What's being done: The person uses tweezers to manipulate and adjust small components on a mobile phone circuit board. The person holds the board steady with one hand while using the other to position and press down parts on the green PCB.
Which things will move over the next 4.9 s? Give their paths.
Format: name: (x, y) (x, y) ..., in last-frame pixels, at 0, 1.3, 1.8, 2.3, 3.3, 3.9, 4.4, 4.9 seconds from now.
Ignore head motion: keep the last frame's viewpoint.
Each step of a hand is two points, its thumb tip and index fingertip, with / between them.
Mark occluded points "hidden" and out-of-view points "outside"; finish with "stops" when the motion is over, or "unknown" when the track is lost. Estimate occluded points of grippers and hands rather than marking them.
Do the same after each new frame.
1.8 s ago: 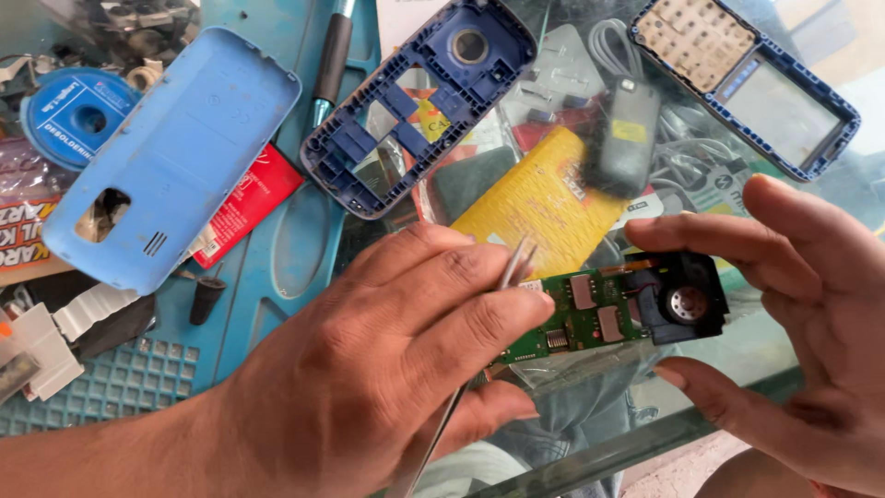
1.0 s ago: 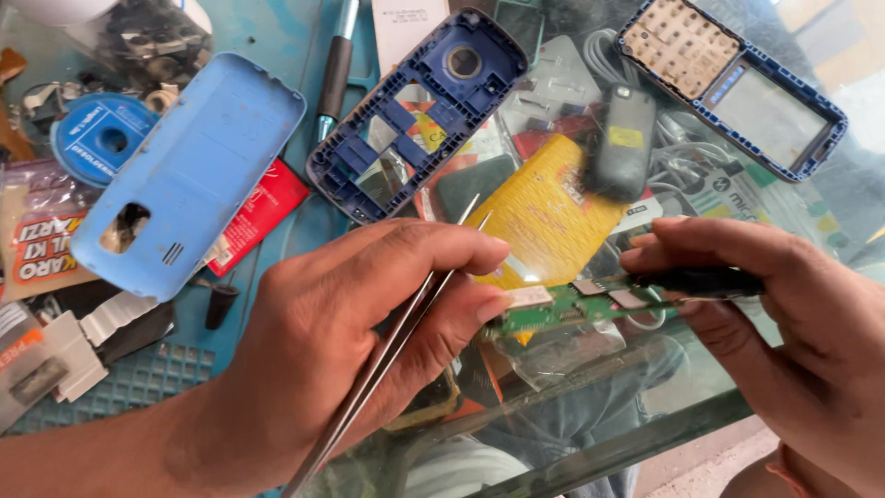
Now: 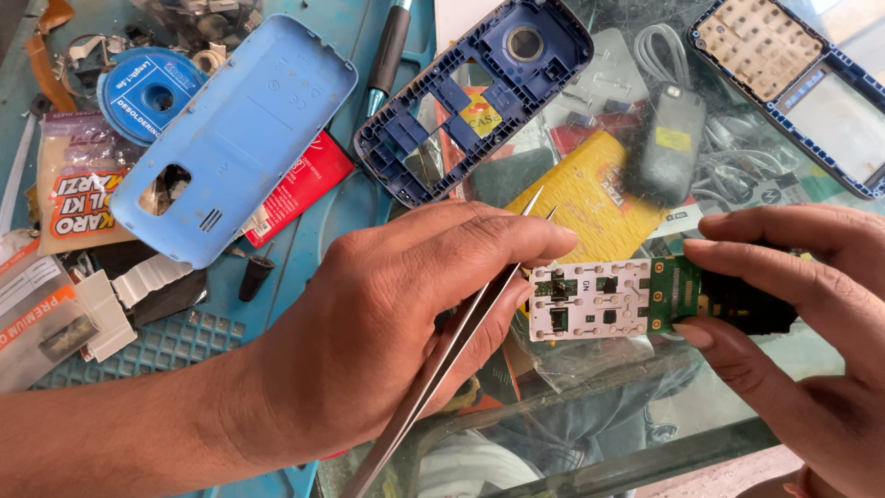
green phone circuit board: (661, 296) (642, 323) (643, 320) (659, 335) (674, 321) stops
metal tweezers: (451, 349) (480, 368) (464, 362) (477, 364) (361, 375) (430, 405) (424, 403) (432, 419)
left hand: (520, 295)/(562, 234) (525, 410)/(585, 274) (529, 340)/(570, 272) (538, 351)/(580, 291) (526, 359)/(553, 330) (523, 375)/(493, 364) (516, 371)/(490, 361) (510, 371)/(489, 362)
right hand: (690, 328)/(704, 247) (677, 366)/(680, 280) (678, 364)/(685, 276) (663, 389)/(692, 337) (663, 387)/(660, 289) (664, 384)/(659, 277) stops

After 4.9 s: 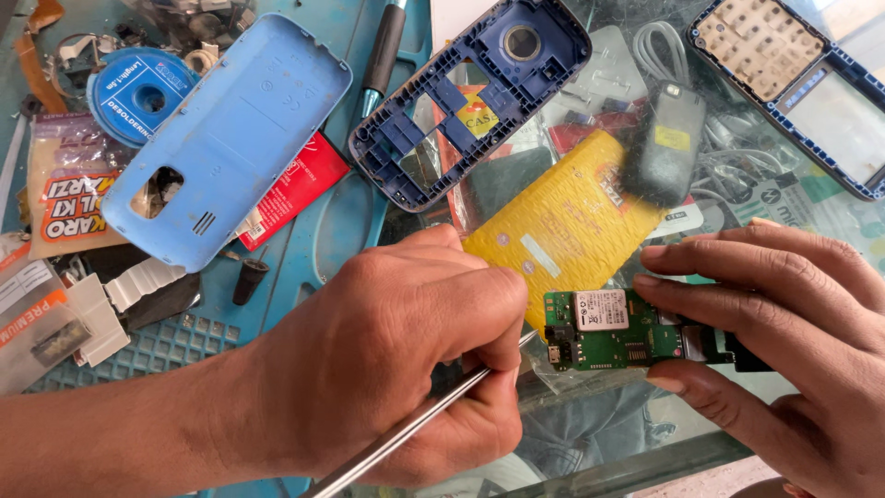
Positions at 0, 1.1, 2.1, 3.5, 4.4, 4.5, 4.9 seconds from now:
green phone circuit board: (665, 328) (663, 324) (637, 320) (637, 319) stops
metal tweezers: (418, 422) (387, 415) (375, 420) (390, 446) (380, 429) (370, 417) (379, 423)
left hand: (496, 374)/(474, 365) (495, 382)/(470, 369) (476, 379)/(452, 372) (473, 396)/(455, 395) (466, 401)/(446, 390) (464, 403)/(440, 394) (469, 401)/(448, 391)
right hand: (655, 382)/(652, 278) (655, 381)/(648, 277) (649, 373)/(636, 268) (657, 365)/(654, 275) stops

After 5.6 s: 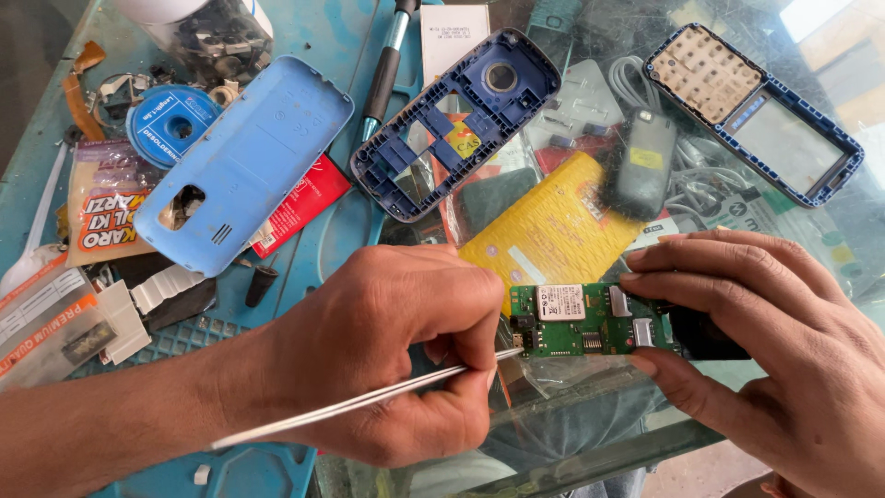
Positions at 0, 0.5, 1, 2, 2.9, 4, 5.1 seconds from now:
metal tweezers: (376, 396) (382, 412) (385, 411) (389, 417) (384, 413) (371, 414) (402, 393)
left hand: (468, 390)/(449, 377) (469, 388)/(455, 376) (474, 388)/(460, 375) (481, 387)/(468, 377) (471, 389)/(457, 379) (469, 373)/(453, 364) (490, 353)/(469, 341)

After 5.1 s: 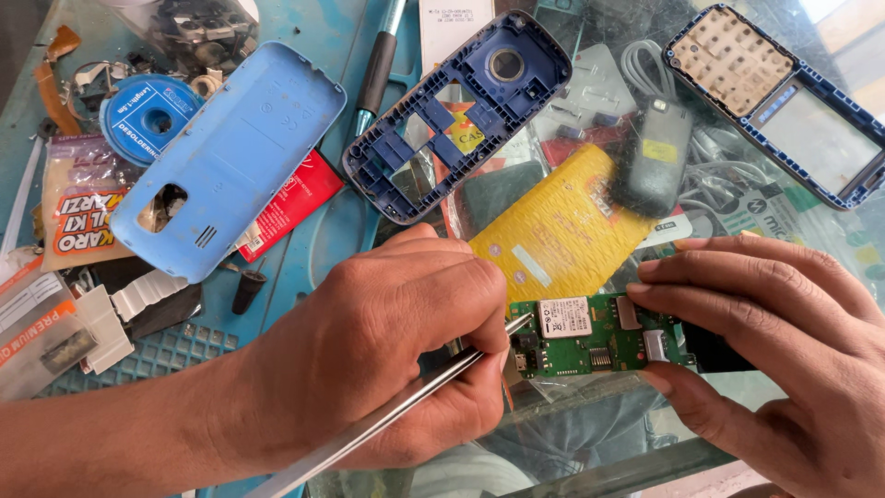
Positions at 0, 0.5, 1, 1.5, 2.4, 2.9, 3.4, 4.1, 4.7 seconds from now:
metal tweezers: (396, 409) (386, 410) (391, 403) (389, 399) (380, 403) (387, 401) (372, 404) (389, 407) (367, 411)
left hand: (488, 365)/(465, 356) (487, 370)/(460, 356) (494, 363)/(467, 347) (494, 368)/(465, 349) (475, 375)/(452, 361) (479, 386)/(455, 369) (466, 378)/(443, 368) (475, 390)/(452, 380) (472, 390)/(453, 378)

